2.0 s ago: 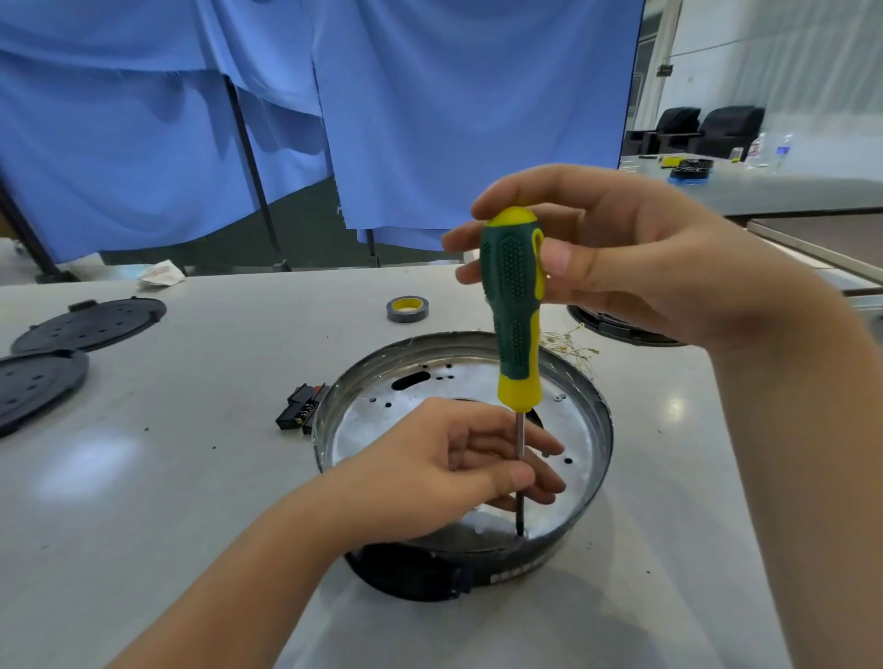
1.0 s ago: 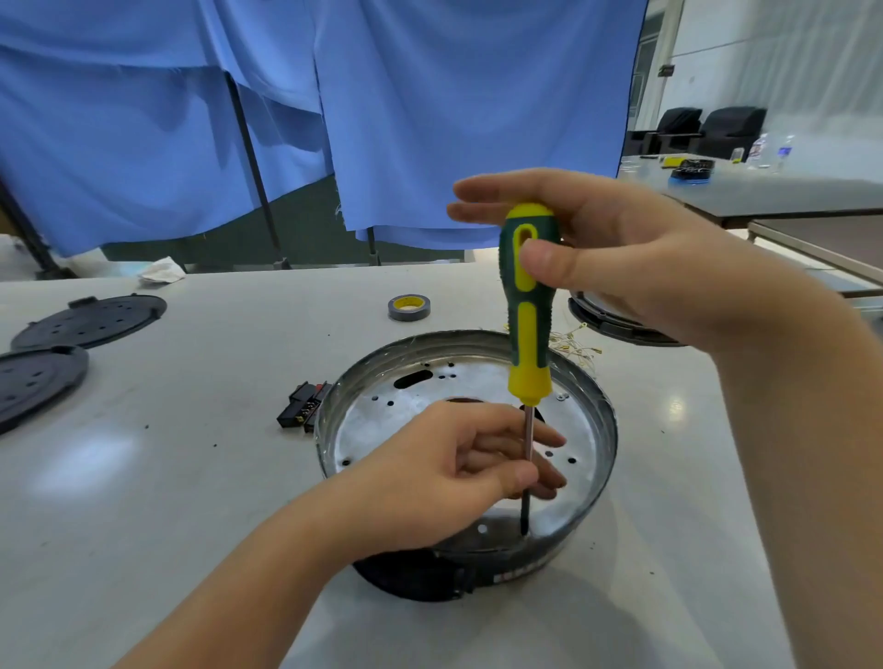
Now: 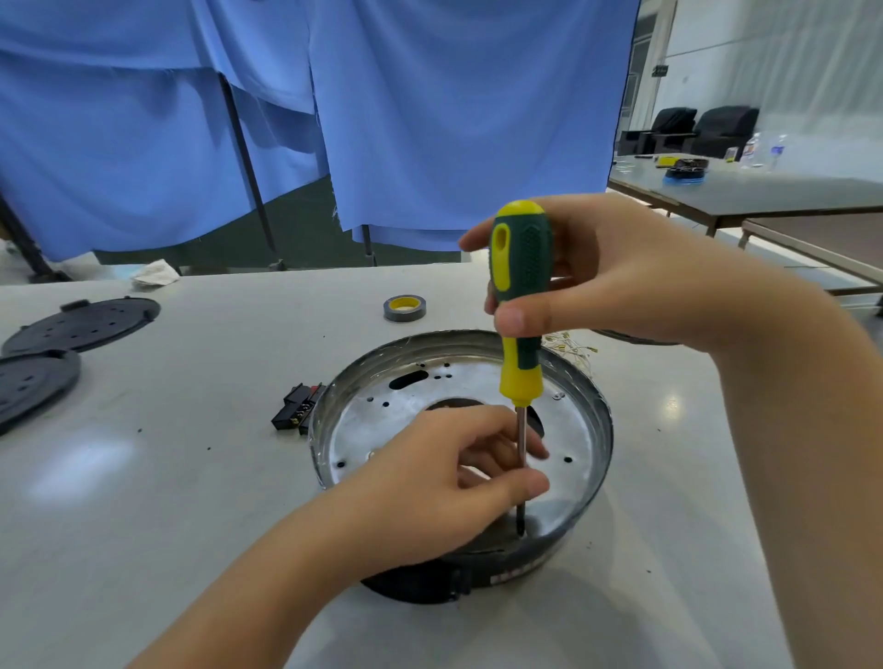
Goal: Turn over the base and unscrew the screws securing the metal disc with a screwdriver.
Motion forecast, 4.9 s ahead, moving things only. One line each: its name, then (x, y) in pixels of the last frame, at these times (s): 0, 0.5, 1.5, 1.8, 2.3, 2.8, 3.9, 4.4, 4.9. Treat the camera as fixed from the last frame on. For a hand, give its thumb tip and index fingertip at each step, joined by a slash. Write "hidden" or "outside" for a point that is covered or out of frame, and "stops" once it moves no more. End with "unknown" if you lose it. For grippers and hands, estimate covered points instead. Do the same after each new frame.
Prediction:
green and yellow screwdriver: (521, 350) (516, 351) (528, 349) (511, 350) (507, 349) (499, 351) (498, 349) (513, 347) (495, 349)
left hand: (540, 477)/(547, 459) (546, 478)/(535, 462) (523, 463)/(552, 442) (539, 475)/(525, 452) (526, 462)/(547, 439) (551, 479)/(516, 453) (547, 462)/(534, 450) (546, 473)/(518, 453) (544, 474)/(510, 462)
right hand: (508, 328)/(460, 250) (513, 344)/(470, 279) (538, 328)/(468, 238) (513, 345)/(460, 278) (516, 329)/(452, 249) (518, 334)/(454, 263) (495, 348)/(447, 260) (500, 355)/(444, 277) (491, 343)/(448, 264)

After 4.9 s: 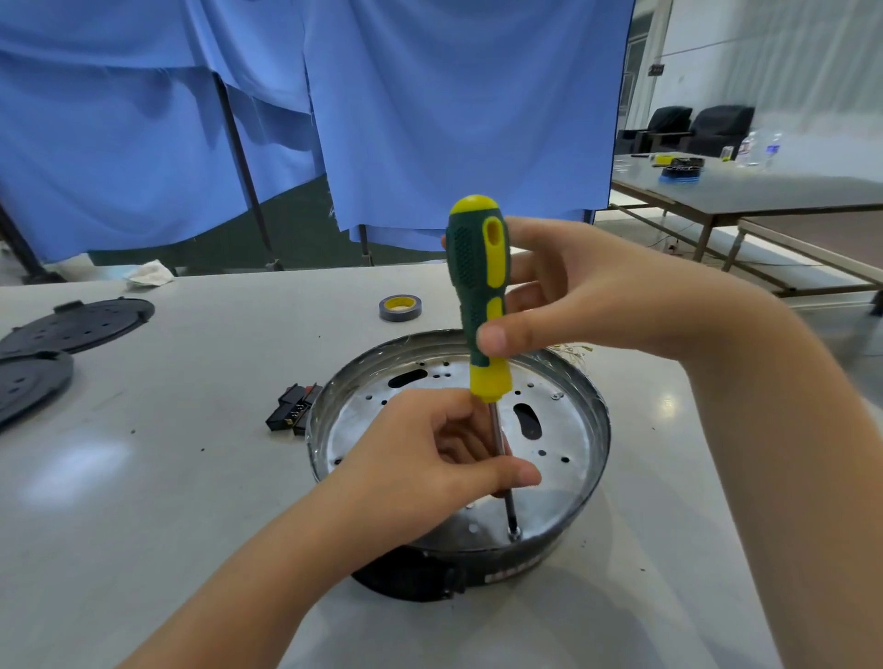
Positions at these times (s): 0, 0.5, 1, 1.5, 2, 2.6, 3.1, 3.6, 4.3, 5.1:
green and yellow screwdriver: (487, 349) (493, 348) (507, 345) (534, 310) (534, 314) (530, 316) (528, 315) (529, 316) (520, 317) (500, 319)
long silver screw: (515, 535) (515, 535) (515, 535) (515, 535) hidden hidden hidden hidden (428, 391) (331, 449)
left hand: (537, 474)/(503, 462) (523, 468)/(520, 458) (531, 465)/(529, 464) (518, 505)/(535, 502) (521, 531)/(535, 530) (523, 514)/(519, 522) (535, 506)/(496, 507) (523, 516)/(510, 512) (408, 396)/(416, 382) (320, 436)/(314, 456)
right hand: (482, 342)/(440, 263) (493, 341)/(438, 255) (502, 339)/(440, 230) (521, 305)/(485, 224) (515, 315)/(498, 251) (506, 312)/(496, 247) (513, 312)/(491, 251) (516, 311)/(490, 252) (508, 315)/(480, 250) (489, 323)/(472, 260)

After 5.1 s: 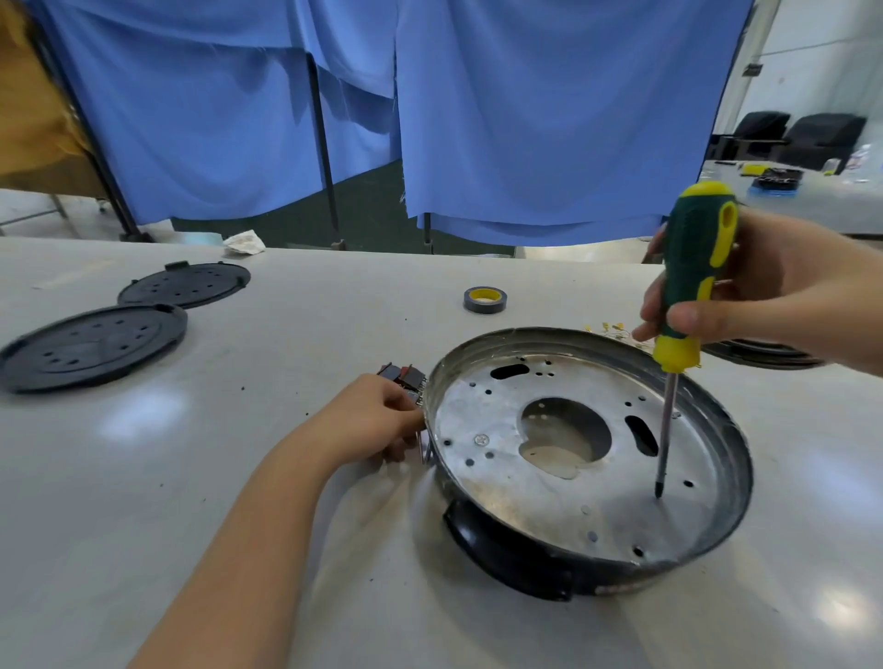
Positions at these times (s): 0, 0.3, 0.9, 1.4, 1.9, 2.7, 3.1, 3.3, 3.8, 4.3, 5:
green and yellow screwdriver: (682, 326) (683, 325) (705, 328) (694, 341) (687, 340) (731, 334) (728, 340) (755, 345) (756, 346) (742, 352) (753, 355)
round black base with metal disc: (585, 459) (585, 459) (602, 471) (595, 455) (609, 446) stops
long silver screw: (459, 434) (422, 449) (422, 449) (422, 449) hidden hidden hidden hidden hidden hidden hidden
left hand: (420, 418)/(414, 437) (429, 332)/(439, 369) (459, 407)/(485, 338) (490, 366)/(515, 335) (603, 401)/(601, 369) (628, 496)/(629, 447) (626, 493)/(628, 446) (622, 488)/(627, 448) (671, 447)/(680, 419) (722, 424)/(745, 421) (726, 442)/(724, 437)
right hand: (690, 330)/(639, 260) (693, 338)/(647, 257) (710, 333)/(680, 255) (689, 342)/(660, 274) (678, 348)/(662, 275) (728, 324)/(695, 213) (731, 339)/(701, 230) (758, 241)/(739, 228) (722, 230)/(739, 243) (721, 231)/(747, 251) (770, 267)/(767, 255)

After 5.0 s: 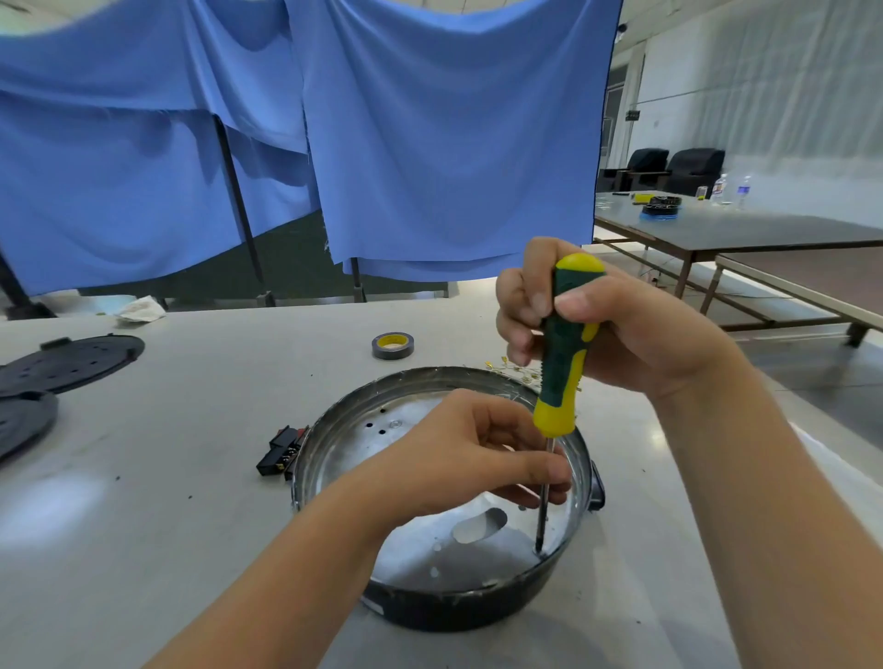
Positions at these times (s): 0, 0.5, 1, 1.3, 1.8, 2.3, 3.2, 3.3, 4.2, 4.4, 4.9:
green and yellow screwdriver: (559, 392) (578, 401) (557, 387) (545, 385) (570, 403) (562, 384) (551, 388) (556, 399) (536, 387) (535, 393) (545, 390)
left hand: (562, 471)/(563, 465) (580, 483)/(563, 472) (570, 468)/(549, 464) (569, 472)/(553, 459) (585, 490)/(599, 472) (549, 464)/(574, 463) (556, 485)/(573, 469) (556, 501)/(580, 484) (565, 497)/(536, 480) (569, 504)/(532, 485) (551, 494)/(562, 481)
right hand: (540, 320)/(538, 310) (552, 240)/(560, 303) (501, 252)/(534, 299) (499, 249)/(504, 277) (537, 262)/(529, 278) (519, 265)/(549, 297) (558, 296)/(514, 243) (572, 316)/(502, 249) (511, 305)/(489, 272) (537, 304)/(495, 254) (562, 293)/(519, 281)

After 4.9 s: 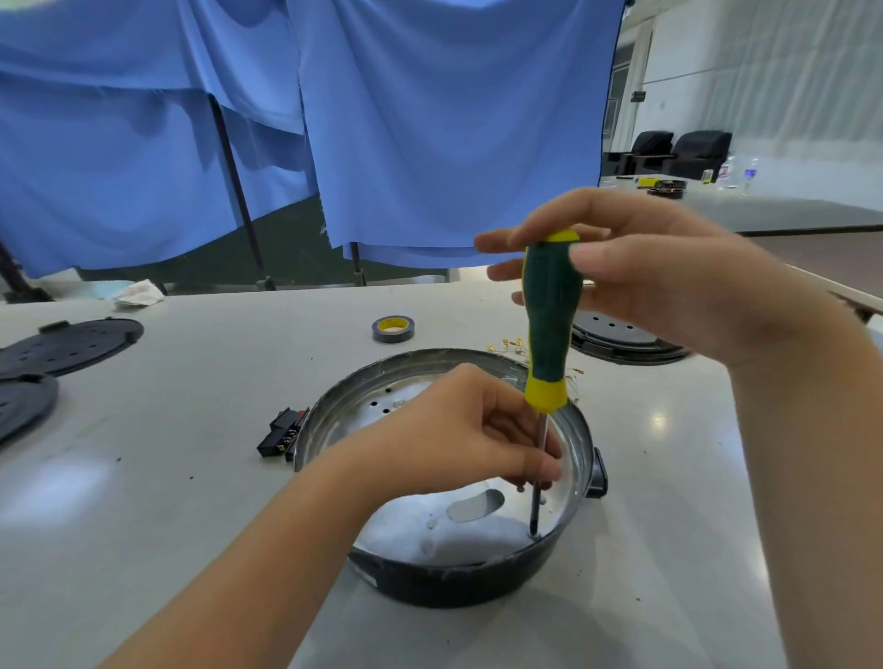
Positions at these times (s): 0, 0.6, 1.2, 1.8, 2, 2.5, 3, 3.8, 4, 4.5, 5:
left hand: (553, 474)/(563, 461) (548, 484)/(573, 468) (555, 482)/(562, 461) (563, 481)/(547, 461) (544, 479)/(566, 463) (565, 473)/(551, 458) (565, 474)/(547, 459) (558, 478)/(540, 461) (554, 482)/(568, 465) (567, 489)/(542, 465) (562, 488)/(546, 465)
right hand: (567, 268)/(523, 255) (586, 279)/(513, 214) (553, 317)/(508, 210) (563, 302)/(508, 231) (573, 300)/(504, 227) (540, 298)/(496, 220) (538, 336)/(498, 243) (551, 342)/(501, 208) (560, 337)/(499, 205) (542, 358)/(496, 257) (545, 357)/(489, 267)

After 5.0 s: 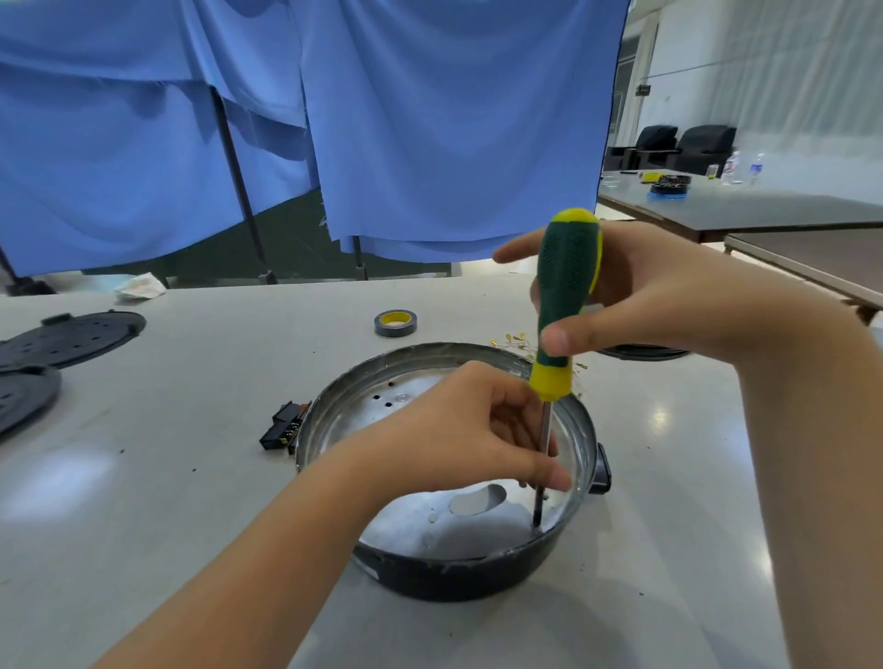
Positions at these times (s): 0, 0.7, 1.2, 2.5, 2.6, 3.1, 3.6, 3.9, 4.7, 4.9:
green and yellow screwdriver: (555, 353) (551, 353) (551, 354) (554, 353) (554, 350) (563, 322) (599, 233) (591, 252) (566, 330) (622, 353)
long silver screw: (537, 530) (537, 530) (537, 530) (537, 530) (535, 527) (538, 511) (485, 386) (352, 387) (324, 479) (319, 497)
left hand: (567, 481)/(551, 459) (556, 478)/(570, 461) (558, 481)/(558, 466) (534, 519)/(542, 507) (537, 524)/(539, 522) (545, 511)/(541, 505) (480, 390)/(492, 397) (346, 393)/(362, 396) (302, 461)/(291, 471) (277, 416)/(297, 439)
right hand: (552, 349)/(495, 258) (556, 349)/(497, 239) (553, 350)/(493, 228) (550, 352)/(493, 222) (547, 347)/(494, 218) (558, 308)/(518, 177) (614, 157)/(629, 135) (597, 183)/(609, 164) (512, 276)/(528, 247) (561, 306)/(579, 275)

